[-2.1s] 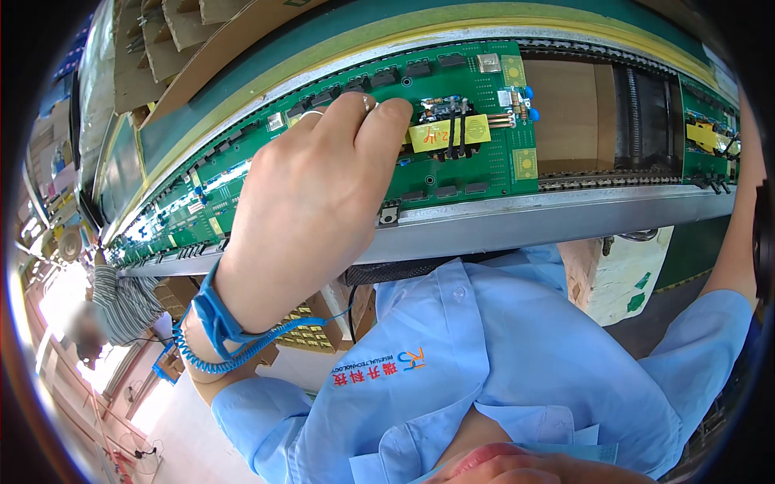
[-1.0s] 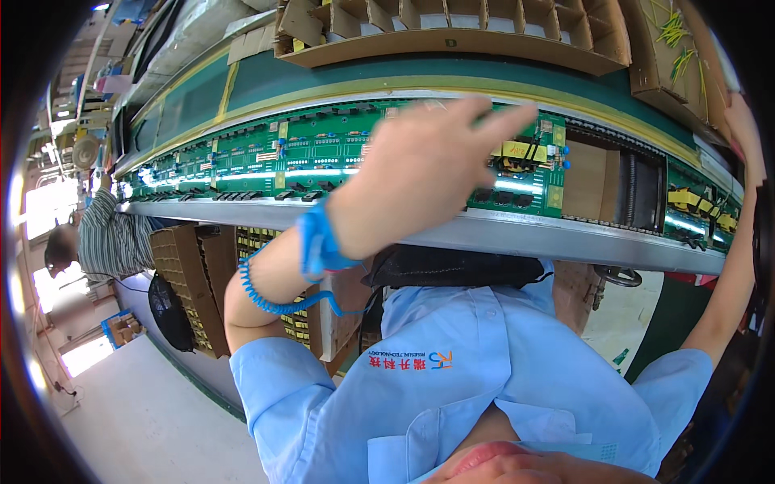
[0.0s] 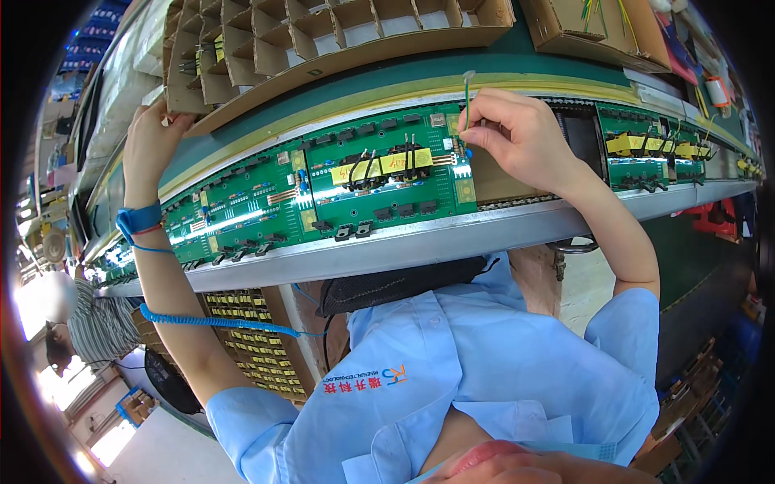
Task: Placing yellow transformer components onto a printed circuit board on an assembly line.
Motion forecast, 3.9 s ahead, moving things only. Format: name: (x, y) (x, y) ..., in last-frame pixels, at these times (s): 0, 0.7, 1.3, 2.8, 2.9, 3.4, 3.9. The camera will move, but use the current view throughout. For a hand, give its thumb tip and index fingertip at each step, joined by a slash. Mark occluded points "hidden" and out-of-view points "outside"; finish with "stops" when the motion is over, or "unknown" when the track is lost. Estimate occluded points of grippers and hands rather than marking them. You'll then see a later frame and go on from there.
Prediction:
green circuit board: (387, 172) (387, 172) (387, 172) (427, 173) stops
green ground wire with ring terminal: (467, 106) (456, 125) stops
yellow transformer: hidden (132, 148) (157, 146) (330, 163) (338, 164) (339, 164) (376, 171)
left hand: (180, 113)/(172, 104) (128, 135)/(127, 141) (168, 135)/(153, 129) (327, 180)/(319, 135) (336, 177)/(328, 133) (343, 179)/(336, 134) (364, 186)/(386, 144)
right hand: (467, 134)/(471, 128) (188, 109)/(150, 69) (184, 123)/(169, 87) (465, 170)/(433, 135) (480, 163)/(440, 117) (489, 172)/(458, 128) (487, 170)/(462, 138)

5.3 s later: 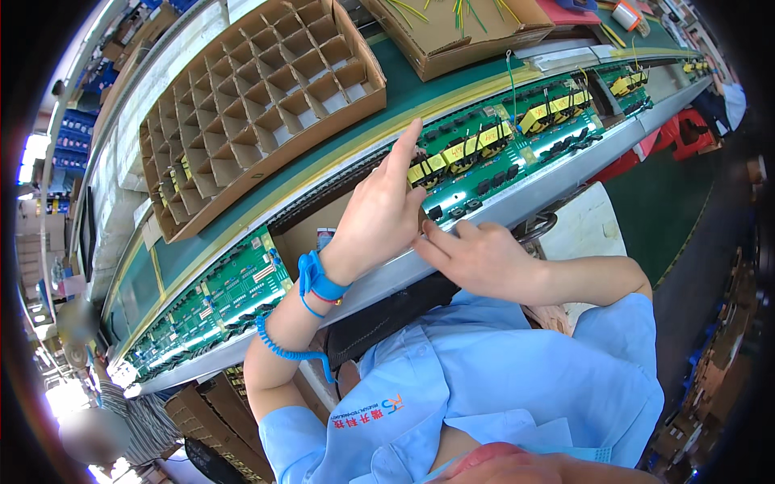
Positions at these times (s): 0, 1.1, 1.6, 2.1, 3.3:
green circuit board: (466, 163) (547, 104) stops
yellow transformer: (423, 171) (523, 118) hidden hidden hidden
green circuit board: (246, 278) (249, 284) (295, 256) stops
yellow transformer: hidden (172, 187) (172, 187) (184, 174) (127, 239)
yellow transformer: hidden (183, 175) (183, 175) (192, 167) (191, 118)
cardboard divider strip: hidden hidden (157, 202) (157, 202) (161, 159)
left hand: (416, 195)/(411, 123) (274, 308)/(233, 282) (346, 280)/(298, 239) (181, 174)/(173, 176) (110, 246)/(111, 243)
right hand: (444, 261)/(414, 235) (547, 182)/(522, 156) (318, 136)/(310, 127) (191, 158)/(192, 149) (193, 81)/(197, 77)

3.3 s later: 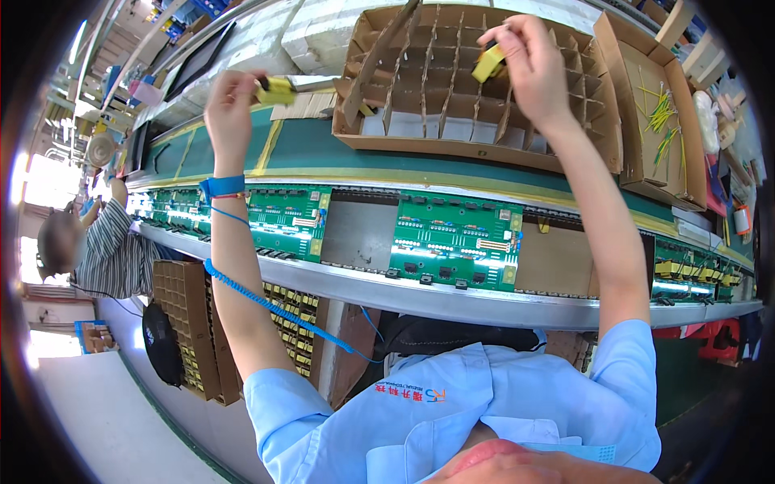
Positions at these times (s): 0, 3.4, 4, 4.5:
yellow transformer: (275, 91) hidden (499, 242) (499, 242)
yellow transformer: (489, 63) hidden (582, 168) (577, 223)
cardboard divider strip: (378, 54) hidden (404, 78) (371, 106)
left hand: (251, 81)/(254, 79) (480, 260)/(516, 223) (386, 103)/(385, 90) (347, 86)/(341, 74)

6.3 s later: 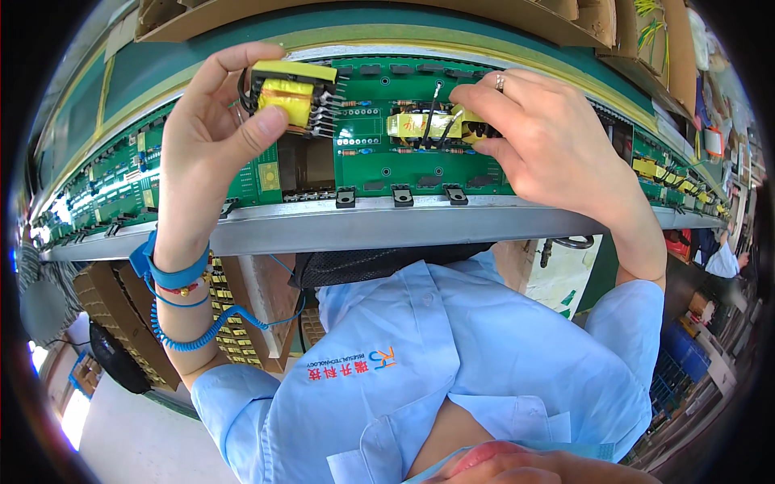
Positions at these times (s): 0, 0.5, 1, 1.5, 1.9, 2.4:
yellow transformer: (475, 125) (466, 127) (458, 132) (530, 140) stops
yellow transformer: (291, 97) (310, 100) (319, 111) (378, 98) (381, 101) (439, 119)
left hand: (285, 113)/(279, 48) (304, 119)/(298, 63) (313, 134)/(310, 73) (371, 125)/(364, 60) (381, 125)/(378, 68) (398, 137)/(453, 94)
right hand: (494, 135)/(485, 114) (491, 148)/(464, 102) (484, 154)/(463, 107) (546, 157)/(528, 114) (546, 149)/(534, 107) (543, 150)/(534, 109)

